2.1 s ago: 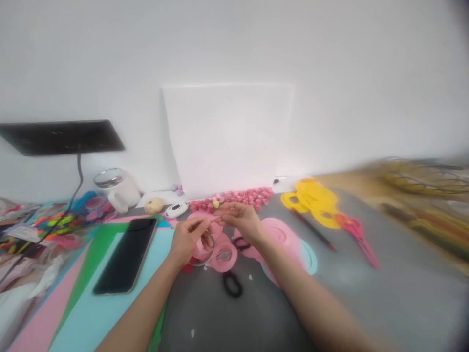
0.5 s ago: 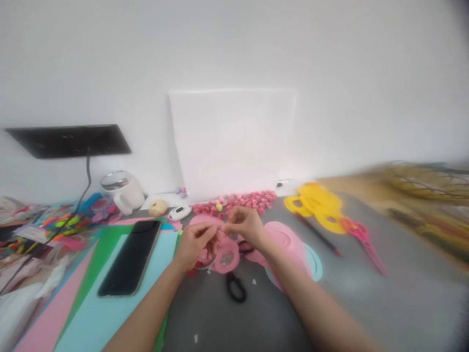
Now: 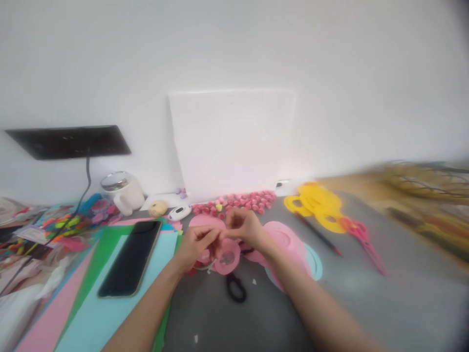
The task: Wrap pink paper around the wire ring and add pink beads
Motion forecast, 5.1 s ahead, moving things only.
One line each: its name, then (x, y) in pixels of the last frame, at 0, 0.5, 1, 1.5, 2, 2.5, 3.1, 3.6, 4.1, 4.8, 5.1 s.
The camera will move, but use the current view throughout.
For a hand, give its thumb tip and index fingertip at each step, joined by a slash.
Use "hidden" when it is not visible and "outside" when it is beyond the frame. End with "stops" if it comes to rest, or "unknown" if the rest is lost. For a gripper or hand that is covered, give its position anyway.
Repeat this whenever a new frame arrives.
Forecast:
pink paper spiral strip: (226, 250) (228, 260) (226, 251) (227, 250) (257, 281) (261, 300) (228, 244) (223, 241) stops
left hand: (221, 232)/(222, 246) (228, 241)/(219, 259) (216, 227)/(218, 238) (222, 225)/(224, 220) (267, 275)/(266, 266) (254, 256)/(252, 251) (227, 218)/(227, 223) (221, 217)/(222, 219) (218, 216)/(218, 221) stops
right hand: (221, 241)/(232, 227) (218, 264)/(227, 231) (217, 231)/(215, 228) (225, 222)/(217, 223) (275, 265)/(273, 261) (266, 255)/(260, 239) (231, 221)/(233, 213) (223, 216)/(227, 215) (228, 215)/(226, 211) stops

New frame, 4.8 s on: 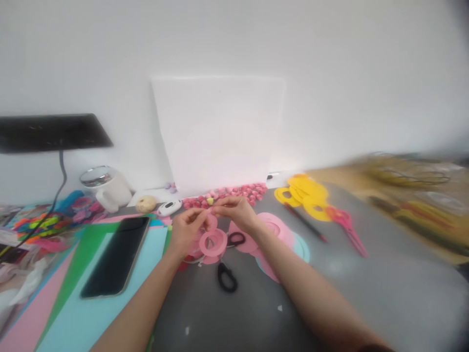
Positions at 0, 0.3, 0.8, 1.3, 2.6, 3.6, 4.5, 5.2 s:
pink paper spiral strip: (212, 235) (212, 235) (217, 230) (218, 229) (217, 223) (214, 220) stops

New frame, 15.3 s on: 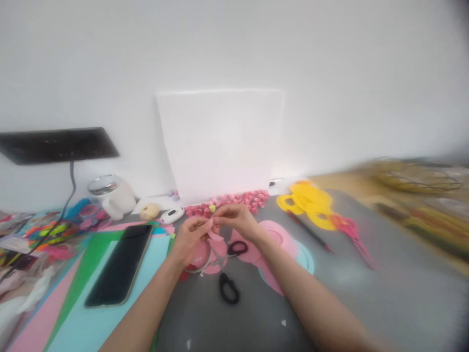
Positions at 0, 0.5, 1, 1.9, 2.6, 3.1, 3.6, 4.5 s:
left hand: (214, 222)/(214, 226) (214, 223)/(215, 225) (213, 225)/(213, 229) (207, 218)/(214, 227) (209, 221)/(209, 228) (212, 222)/(211, 224) (210, 224)/(209, 220) (207, 221)/(207, 218)

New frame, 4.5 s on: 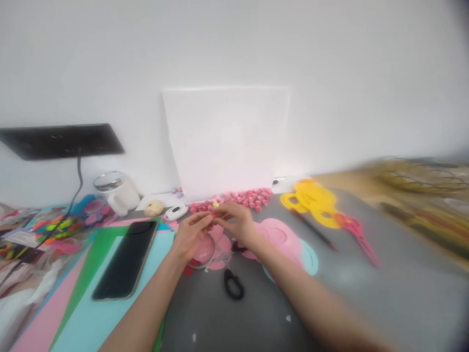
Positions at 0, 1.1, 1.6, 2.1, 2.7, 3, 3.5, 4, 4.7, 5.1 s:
right hand: (214, 220)/(212, 215) (217, 218)/(214, 215) (217, 221)/(213, 221) (217, 221)/(216, 224) (217, 220)/(214, 218) (217, 220)/(209, 207) (217, 220)/(209, 209) (213, 223)/(208, 210) (219, 220)/(212, 208) (217, 223)/(210, 217)

